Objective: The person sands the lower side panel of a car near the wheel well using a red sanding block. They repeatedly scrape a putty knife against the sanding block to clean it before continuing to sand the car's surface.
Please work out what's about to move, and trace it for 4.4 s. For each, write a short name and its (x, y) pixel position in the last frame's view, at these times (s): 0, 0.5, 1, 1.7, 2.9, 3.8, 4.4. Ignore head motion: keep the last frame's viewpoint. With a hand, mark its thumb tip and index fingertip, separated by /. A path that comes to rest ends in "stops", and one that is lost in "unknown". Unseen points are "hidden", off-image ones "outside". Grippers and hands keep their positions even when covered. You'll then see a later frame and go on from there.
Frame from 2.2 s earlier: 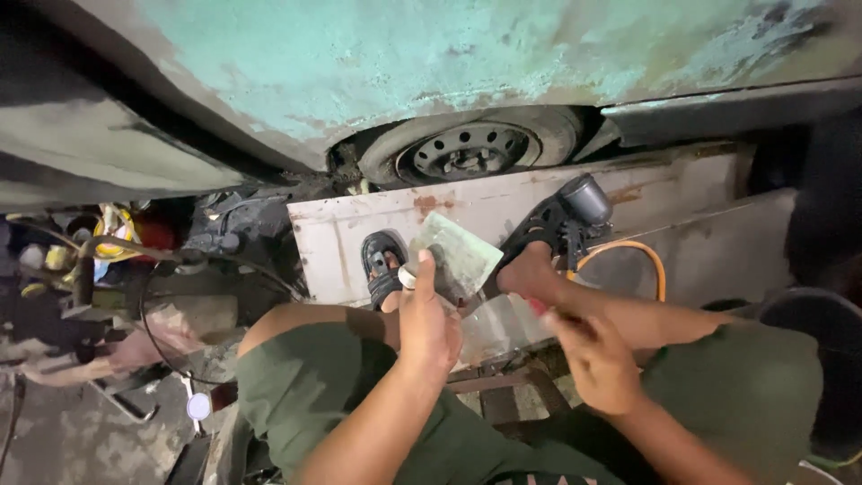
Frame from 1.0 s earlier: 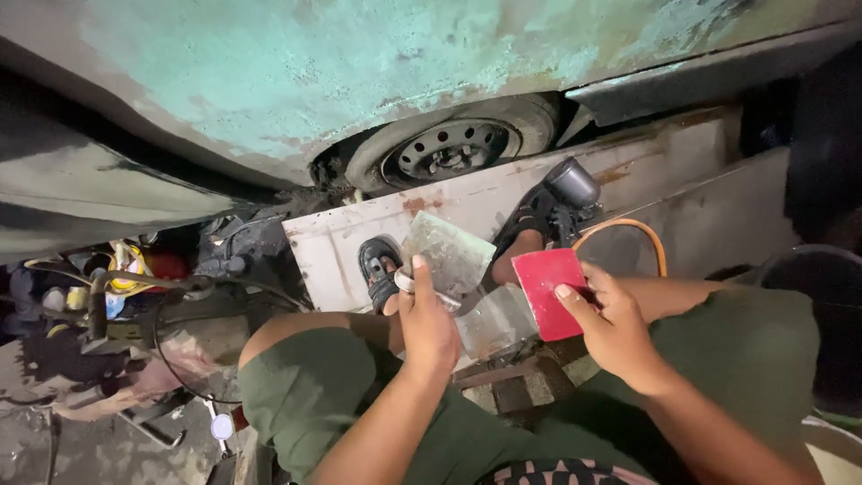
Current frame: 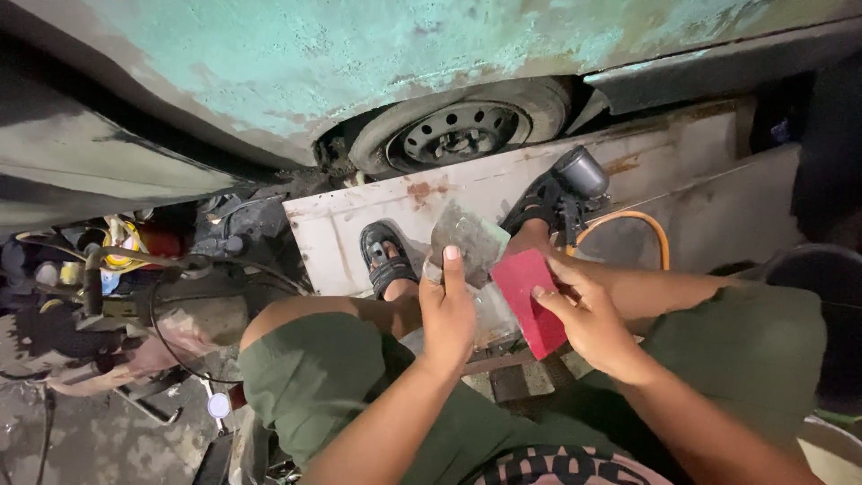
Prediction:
red sanding block: (531, 300) (619, 161) (594, 68) (574, 93) (561, 109) (571, 263) (634, 210)
metal putty knife: (465, 248) (428, 233) (426, 223) (407, 214) (417, 216) (504, 284) (401, 222)
left hand: (452, 254)/(464, 245) (407, 225)/(409, 261) (404, 222)/(403, 240) (381, 213)/(385, 240) (391, 209)/(393, 237) (479, 273)/(488, 290) (402, 271)/(358, 210)
right hand: (524, 289)/(528, 257) (630, 161)/(637, 159) (598, 61)/(587, 68) (576, 97)/(571, 92) (566, 113)/(581, 104) (574, 267)/(579, 227) (646, 213)/(639, 193)

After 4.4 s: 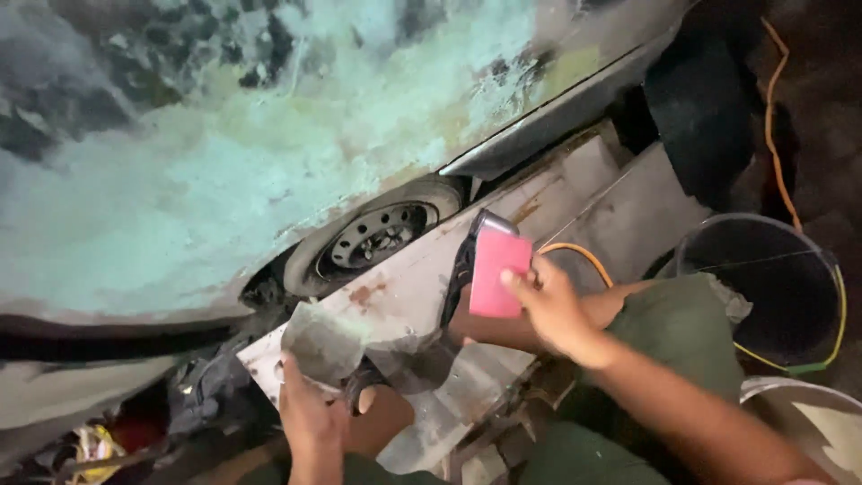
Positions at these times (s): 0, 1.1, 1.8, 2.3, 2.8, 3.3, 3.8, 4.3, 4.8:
red sanding block: (500, 272) (528, 76) (449, 158) (561, 98) (445, 147) (494, 299) (515, 307) (507, 309) (461, 337)
metal putty knife: (323, 348) (315, 341) (328, 317) (315, 328) (319, 315) (286, 316) (137, 261) (369, 313) (408, 359)
left hand: (337, 393)/(280, 352) (277, 355)/(300, 371) (290, 329)/(308, 340) (278, 341)/(306, 342) (289, 329)/(312, 322) (318, 324)/(277, 329) (109, 277)/(123, 258) (342, 348)/(349, 355) (367, 378)/(393, 362)
right hand: (504, 274)/(502, 254) (526, 97)/(521, 88) (451, 177)/(450, 171) (567, 94)/(568, 110) (443, 153)/(452, 175) (498, 301)/(512, 312) (517, 319)/(537, 334) (513, 306)/(517, 278) (458, 339)/(467, 272)

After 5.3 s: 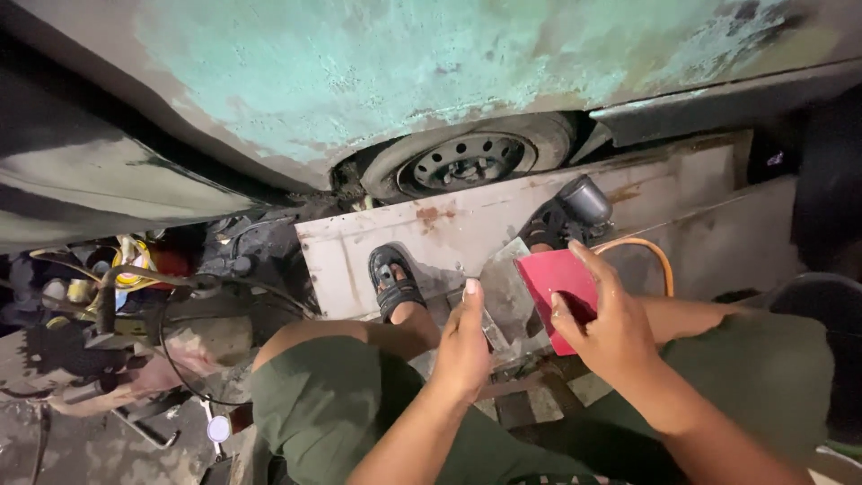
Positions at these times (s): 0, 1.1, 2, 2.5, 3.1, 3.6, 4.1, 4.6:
red sanding block: (560, 296) (549, 303) (581, 294) (560, 298) (557, 320) (556, 306) (535, 332) (610, 294)
metal putty knife: (504, 295) (502, 295) (502, 283) (495, 286) (500, 273) (498, 282) (504, 278) (509, 284)
left hand: (473, 284)/(473, 296) (478, 289)/(478, 297) (481, 284)/(493, 280) (479, 297)/(497, 316) (475, 285)/(455, 291) (464, 290)/(467, 290) (457, 285)/(467, 290) (507, 297)/(503, 295)
right hand: (557, 301)/(579, 244) (548, 308)/(568, 256) (580, 293)/(589, 241) (558, 301)/(576, 246) (555, 324)/(569, 269) (551, 309)/(568, 255) (533, 339)/(539, 284) (614, 290)/(634, 237)

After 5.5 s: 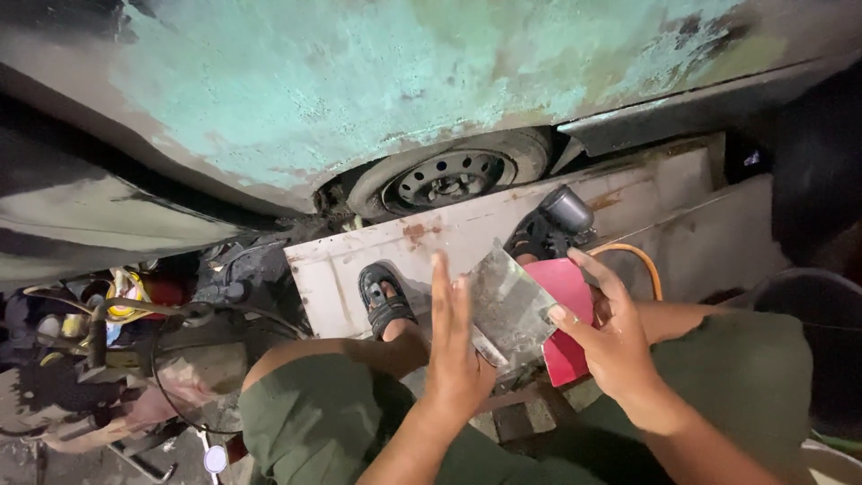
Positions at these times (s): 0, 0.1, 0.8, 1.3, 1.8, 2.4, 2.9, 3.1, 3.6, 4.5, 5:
red sanding block: (566, 315) (566, 314) (564, 314) (554, 312) (563, 309) (574, 297) (552, 307) (554, 314) (580, 334) (573, 332) (565, 335)
metal putty knife: (508, 306) (504, 306) (477, 294) (488, 299) (499, 301) (483, 318) (476, 323) (478, 321) (411, 268) (228, 163) (220, 188)
left hand: (469, 340)/(462, 280) (483, 316)/(428, 285) (463, 305)/(448, 344) (485, 319)/(479, 358) (496, 328)/(496, 318) (471, 313)/(450, 350) (466, 315)/(428, 348) (468, 313)/(432, 343) (392, 278)/(392, 298) (220, 174)/(215, 149) (242, 200)/(213, 194)
right hand: (555, 309)/(569, 255) (556, 307)/(574, 253) (558, 309)/(577, 257) (546, 303)/(569, 253) (556, 301)/(577, 249) (574, 305)/(577, 254) (561, 320)/(553, 271) (563, 328)/(551, 281) (577, 327)/(574, 294) (573, 320)/(577, 299) (565, 323)/(572, 304)

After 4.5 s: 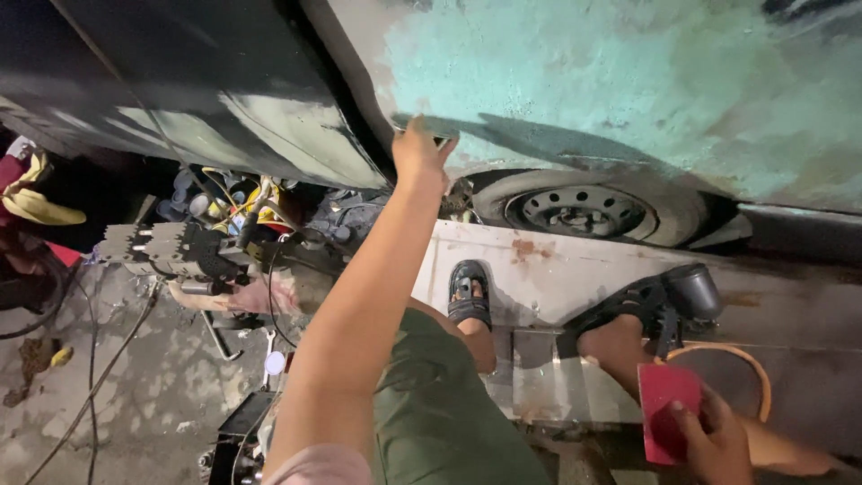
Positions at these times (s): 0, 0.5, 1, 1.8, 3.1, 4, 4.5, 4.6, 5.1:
red sanding block: (669, 410) (656, 409) (658, 411) (666, 406) (653, 378) (614, 388) (657, 391) (653, 389) (697, 430)
metal putty knife: (424, 127) (403, 145) (492, 156) (556, 189) (586, 348) (591, 329) (588, 340) (588, 337) (596, 338)
left hand: (417, 134)/(417, 112) (417, 160)/(394, 147) (508, 175)/(482, 143) (553, 206)/(554, 197) (568, 339)/(554, 338) (562, 328)/(556, 331) (554, 330)/(547, 328) (555, 331)/(555, 327) (579, 347)/(574, 323)
right hand: (677, 397)/(686, 380) (663, 397)/(675, 382) (665, 393)/(672, 376) (675, 391)/(684, 376) (658, 376)/(690, 337) (619, 393)/(646, 350) (665, 393)/(691, 343) (658, 392)/(684, 345) (714, 433)/(743, 389)

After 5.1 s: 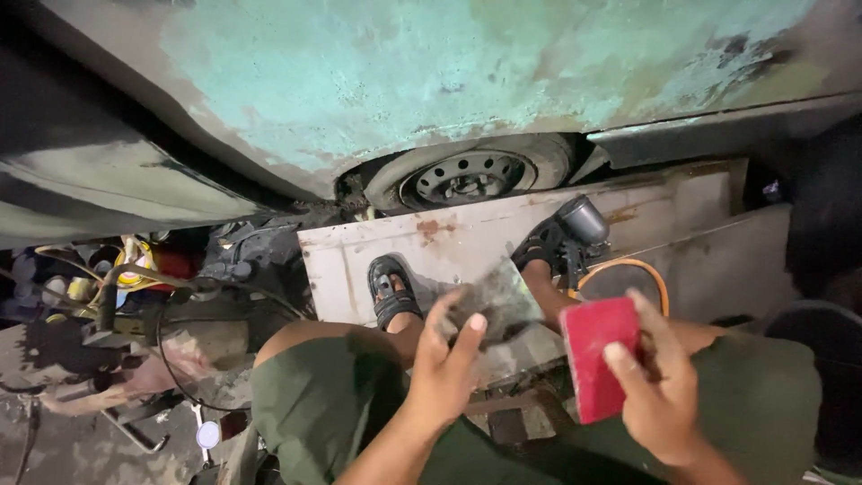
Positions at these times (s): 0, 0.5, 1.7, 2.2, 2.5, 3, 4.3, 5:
red sanding block: (602, 356) (588, 360) (562, 296) (568, 316) (566, 326) (573, 340) (574, 263) (530, 155)
metal putty knife: (493, 304) (535, 334) (506, 335) (505, 331) (503, 327) (485, 302) (405, 262) (413, 253)
left hand: (477, 321)/(472, 296) (524, 370)/(557, 359) (494, 320)/(501, 282) (490, 312)/(497, 283) (489, 311)/(492, 284) (469, 292)/(467, 264) (378, 266)/(380, 270) (386, 253)/(384, 273)
right hand: (615, 353)/(628, 305) (582, 358)/(592, 303) (583, 299)/(564, 264) (583, 317)/(567, 274) (583, 325)/(568, 288) (580, 330)/(567, 297) (589, 253)/(588, 234) (532, 160)/(528, 160)

